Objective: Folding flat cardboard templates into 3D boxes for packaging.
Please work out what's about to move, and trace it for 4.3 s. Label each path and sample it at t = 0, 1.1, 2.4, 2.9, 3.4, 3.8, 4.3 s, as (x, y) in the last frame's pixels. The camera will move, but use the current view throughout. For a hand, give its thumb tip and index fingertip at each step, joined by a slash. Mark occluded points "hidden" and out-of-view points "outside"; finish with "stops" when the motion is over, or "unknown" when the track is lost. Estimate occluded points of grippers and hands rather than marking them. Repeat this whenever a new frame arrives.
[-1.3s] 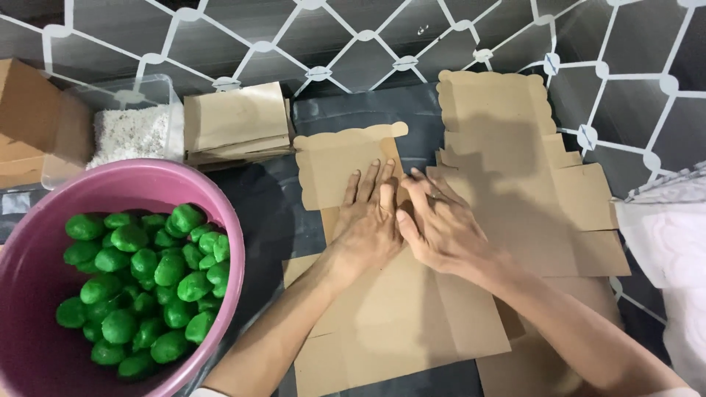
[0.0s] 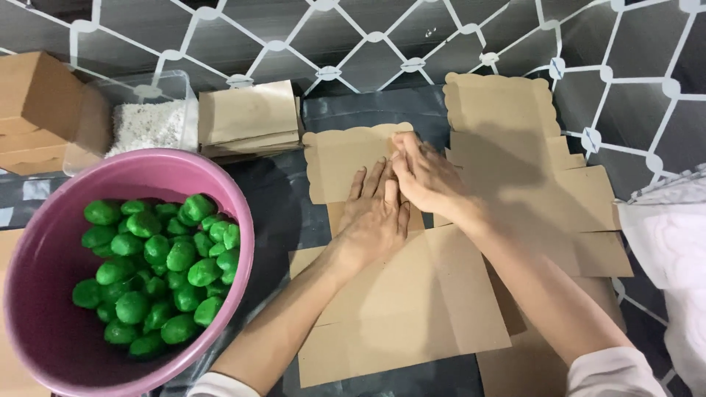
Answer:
left hand: (410, 209)/(396, 177) (410, 208)/(396, 183) (408, 210)/(395, 171) (372, 203)/(326, 161) (380, 231)/(347, 191) (382, 229)/(345, 197) (371, 225)/(346, 208)
right hand: (394, 158)/(395, 148) (401, 158)/(398, 140) (389, 172)/(385, 160) (393, 199)/(401, 174) (383, 192)/(377, 174) (331, 175)/(351, 188) (334, 175)/(368, 190)

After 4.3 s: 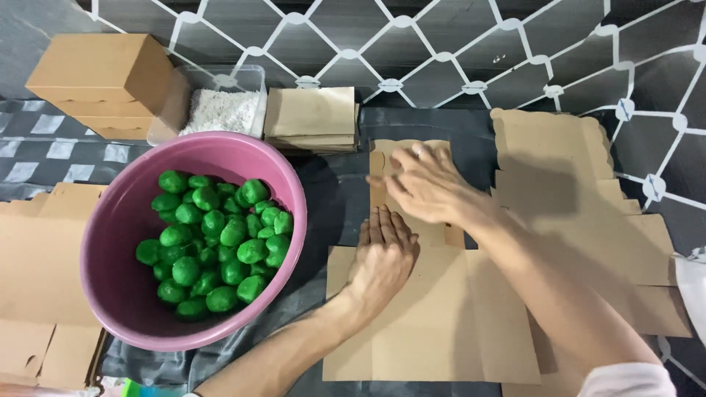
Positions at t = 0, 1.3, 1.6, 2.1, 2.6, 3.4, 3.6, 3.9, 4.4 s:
left hand: (414, 234)/(393, 214) (422, 234)/(403, 227) (422, 235)/(401, 230) (422, 237)/(400, 230) (422, 238)/(399, 226) (416, 238)/(398, 226) (416, 237)/(412, 222) (397, 233)/(390, 227) (377, 230)/(379, 223)
right hand: (387, 180)/(416, 200) (372, 180)/(399, 187) (367, 174)/(375, 157) (372, 181)/(379, 169) (374, 177)/(378, 172) (371, 175)/(367, 152) (401, 191)/(394, 169) (465, 215)/(465, 207) (498, 229)/(491, 229)

